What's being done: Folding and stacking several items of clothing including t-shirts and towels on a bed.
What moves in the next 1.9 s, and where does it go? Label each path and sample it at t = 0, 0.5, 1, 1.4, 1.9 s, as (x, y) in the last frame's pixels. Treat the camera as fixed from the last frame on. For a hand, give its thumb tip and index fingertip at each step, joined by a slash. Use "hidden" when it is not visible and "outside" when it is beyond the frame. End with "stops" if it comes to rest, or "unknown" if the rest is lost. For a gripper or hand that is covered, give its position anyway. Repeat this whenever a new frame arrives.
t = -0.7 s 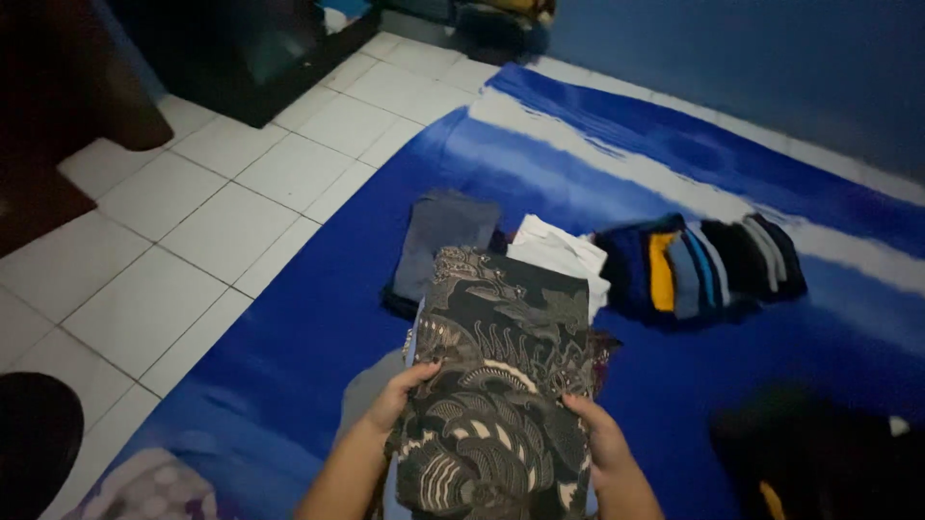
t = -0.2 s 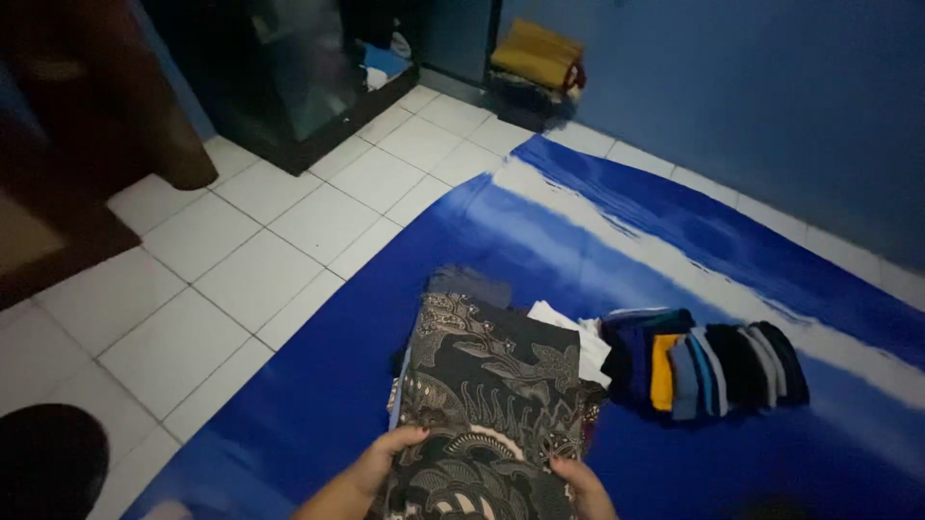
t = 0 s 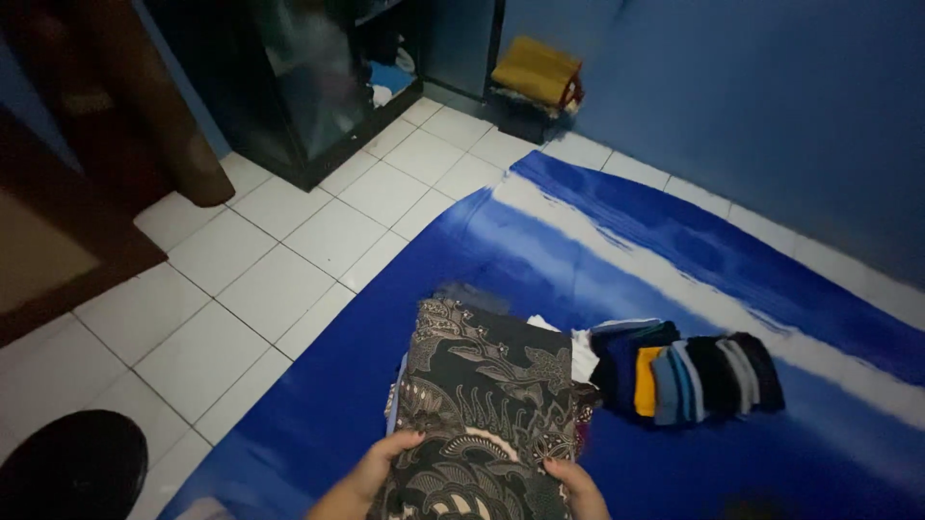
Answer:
stack of folded clothes with batik top: (486, 433) (481, 443) (449, 431) (443, 389) (451, 360)
left hand: (415, 437)/(434, 445) (393, 472)/(429, 474) (367, 447)/(400, 444) (363, 388)/(398, 389) (374, 353)/(405, 353)
right hand: (554, 469)/(550, 458) (566, 439)/(554, 435) (532, 424)/(515, 428) (514, 380)/(496, 382) (518, 358)/(495, 356)

